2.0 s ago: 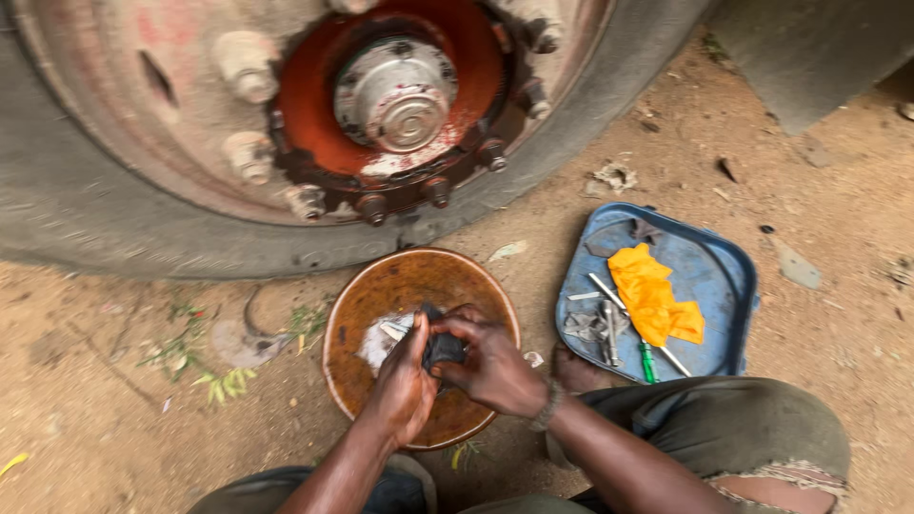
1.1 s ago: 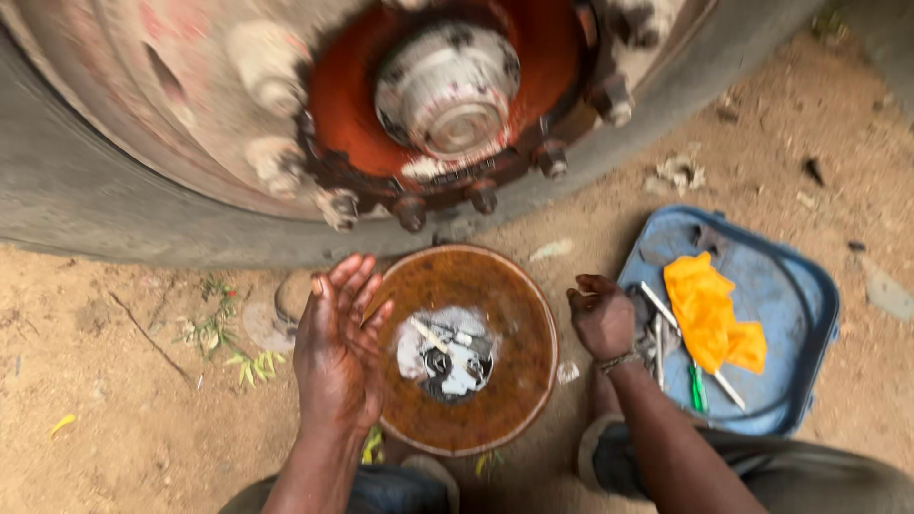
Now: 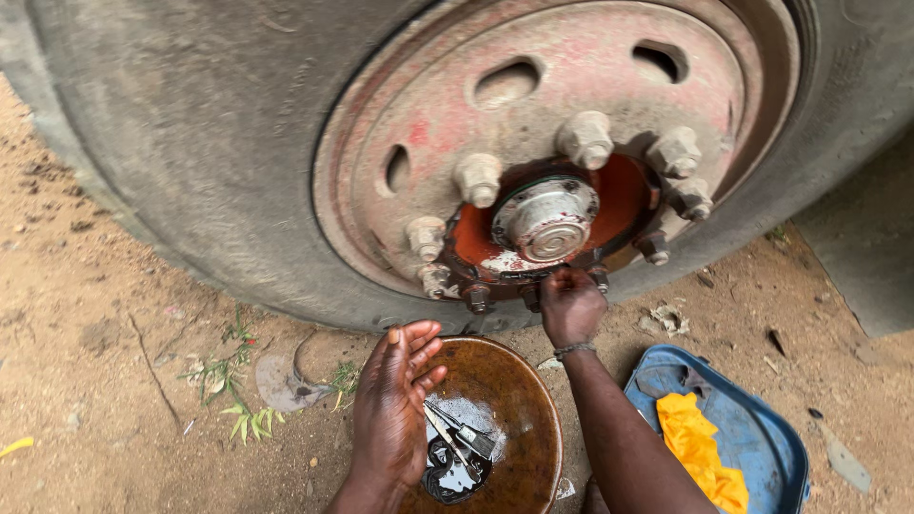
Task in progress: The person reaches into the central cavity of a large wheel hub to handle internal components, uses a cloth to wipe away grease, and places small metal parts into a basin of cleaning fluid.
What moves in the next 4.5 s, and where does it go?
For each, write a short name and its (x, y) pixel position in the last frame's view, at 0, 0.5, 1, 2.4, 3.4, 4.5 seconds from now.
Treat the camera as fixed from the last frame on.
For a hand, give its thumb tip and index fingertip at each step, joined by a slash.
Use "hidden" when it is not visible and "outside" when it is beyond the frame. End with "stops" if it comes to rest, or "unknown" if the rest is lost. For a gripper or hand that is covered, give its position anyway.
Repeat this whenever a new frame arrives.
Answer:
left hand: (392, 337)/(425, 329) (402, 332)/(434, 319) (372, 332)/(414, 313) (448, 337)/(450, 304) (524, 260)/(475, 234) (538, 265)/(477, 233)
right hand: (558, 274)/(559, 275) (553, 258)/(553, 253) (554, 244)/(554, 240) (553, 243)/(557, 230) (524, 266)/(528, 251) (537, 282)/(537, 274)

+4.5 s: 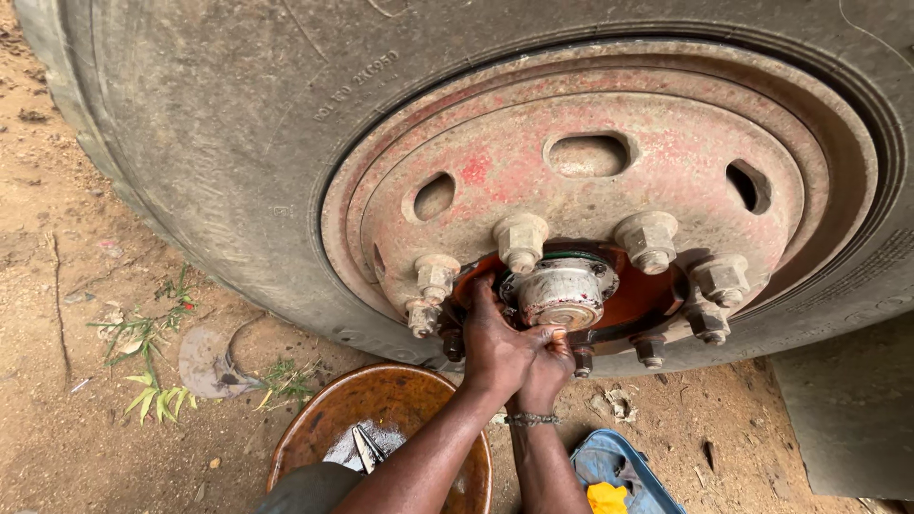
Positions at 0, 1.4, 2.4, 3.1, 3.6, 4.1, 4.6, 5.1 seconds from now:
left hand: (554, 325)/(500, 271) (548, 326)/(503, 263) (555, 330)/(506, 262) (547, 338)/(508, 270) (530, 334)/(485, 265) (538, 335)/(497, 272) (550, 324)/(500, 267) (551, 324)/(506, 281)
right hand: (536, 329)/(538, 321) (544, 327)/(542, 326) (545, 318)/(552, 297) (552, 312)/(536, 296) (554, 296)/(547, 284) (541, 305)/(551, 293) (538, 321)/(553, 300) (540, 320)/(541, 317)

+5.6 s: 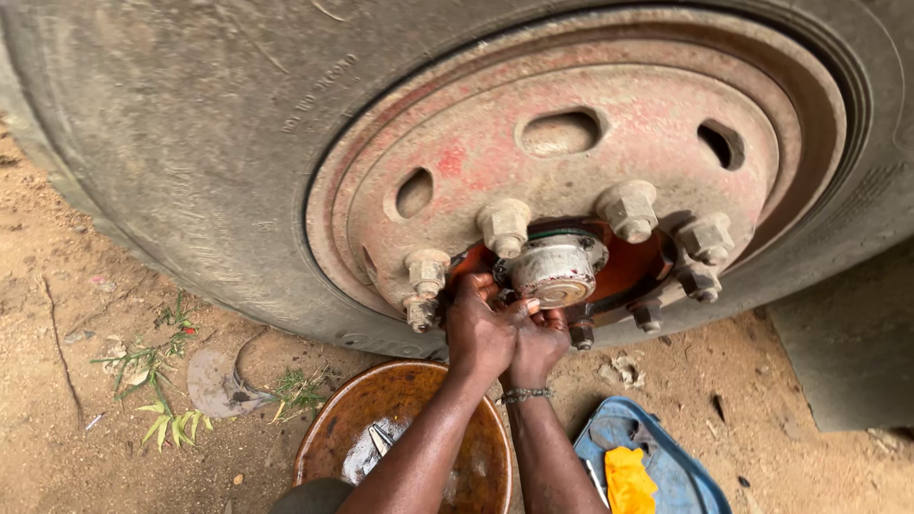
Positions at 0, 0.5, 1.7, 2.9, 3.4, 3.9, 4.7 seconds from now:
right hand: (518, 303)/(532, 292) (519, 301)/(523, 295) (518, 297)/(519, 296) (521, 292)/(512, 287) (519, 302)/(525, 292) (522, 297)/(524, 296) (515, 299)/(519, 287)

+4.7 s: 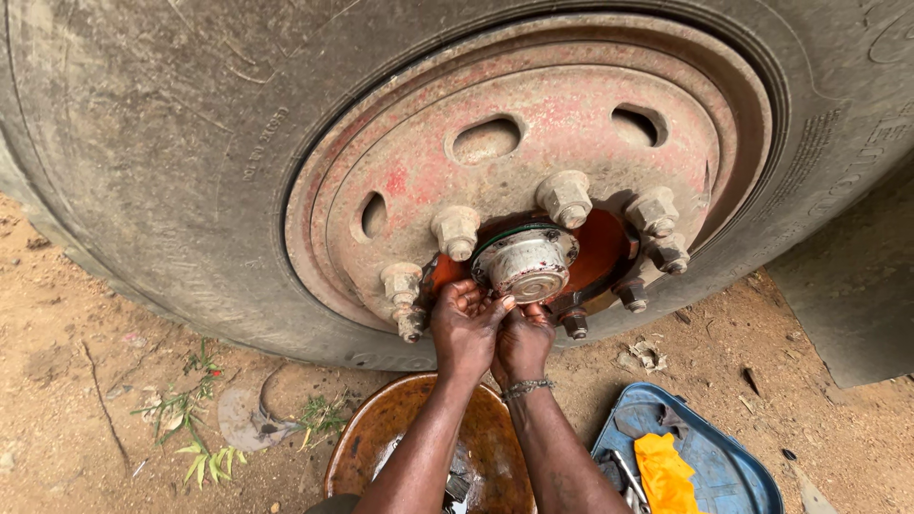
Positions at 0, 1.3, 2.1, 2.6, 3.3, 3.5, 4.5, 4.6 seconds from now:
left hand: (507, 302)/(479, 283) (507, 302)/(478, 281) (509, 300)/(482, 282) (509, 299)/(480, 280) (506, 297)/(476, 278) (510, 299)/(482, 281) (525, 293)/(504, 271) (534, 296)/(512, 274)
right hand: (506, 299)/(509, 287) (502, 305)/(508, 293) (507, 299)/(512, 293) (507, 305)/(513, 291) (508, 303)/(512, 290) (509, 302)/(514, 289) (499, 298)/(489, 297) (470, 307)/(460, 306)

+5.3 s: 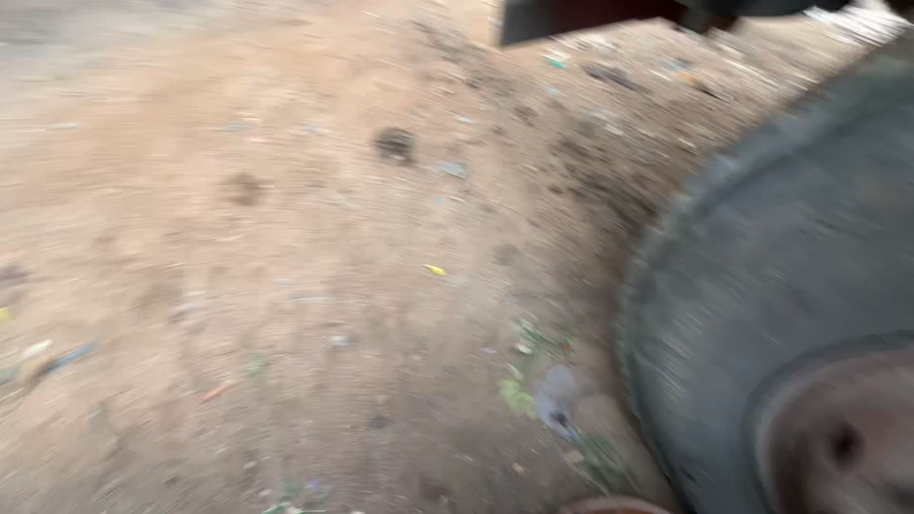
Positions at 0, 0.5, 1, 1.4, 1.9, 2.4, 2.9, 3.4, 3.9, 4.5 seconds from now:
left hand: (723, 394)/(704, 353) (828, 457)/(793, 401) (828, 463)/(793, 407) (820, 461)/(793, 408) (783, 402)/(782, 428) (705, 399)/(696, 403) (699, 396)/(687, 397) (699, 399)/(686, 396) (699, 403)/(683, 398) (677, 408)/(671, 401)
right hand: (661, 377)/(648, 364) (814, 452)/(796, 426) (818, 452)/(798, 424) (816, 455)/(798, 428) (804, 445)/(793, 435) (793, 441)/(794, 439) (815, 444)/(815, 440) (802, 443)/(805, 437) (797, 450)/(802, 441) (786, 445)/(784, 432)

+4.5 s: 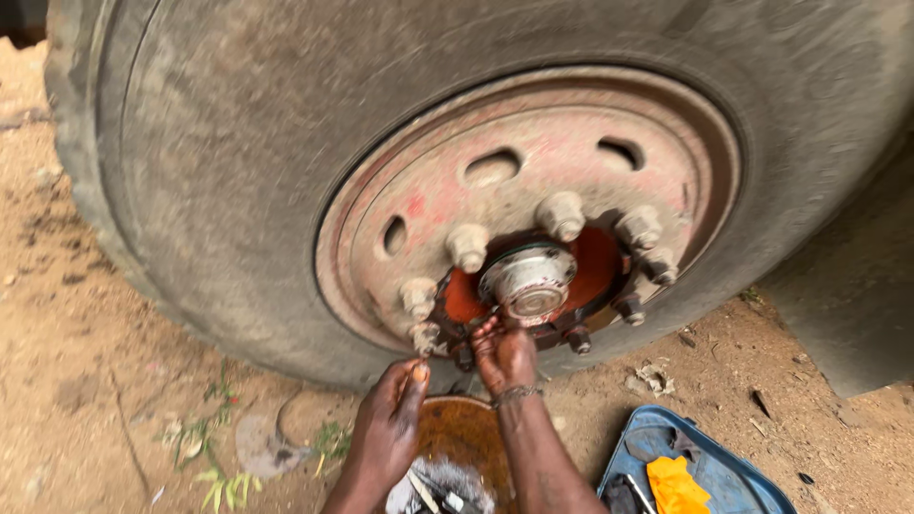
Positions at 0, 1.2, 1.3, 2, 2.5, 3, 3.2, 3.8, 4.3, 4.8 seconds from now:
small metal bolt: hidden hidden hidden (525, 333) (544, 324) (571, 278) stops
right hand: (507, 316)/(500, 310) (506, 301)/(506, 310) (504, 306)/(503, 314) (524, 333)/(529, 326) (545, 327)/(549, 325) (576, 284)/(582, 281) (577, 284)/(583, 281) (575, 282)/(581, 279) (572, 276)/(575, 280) (576, 273)/(564, 282)

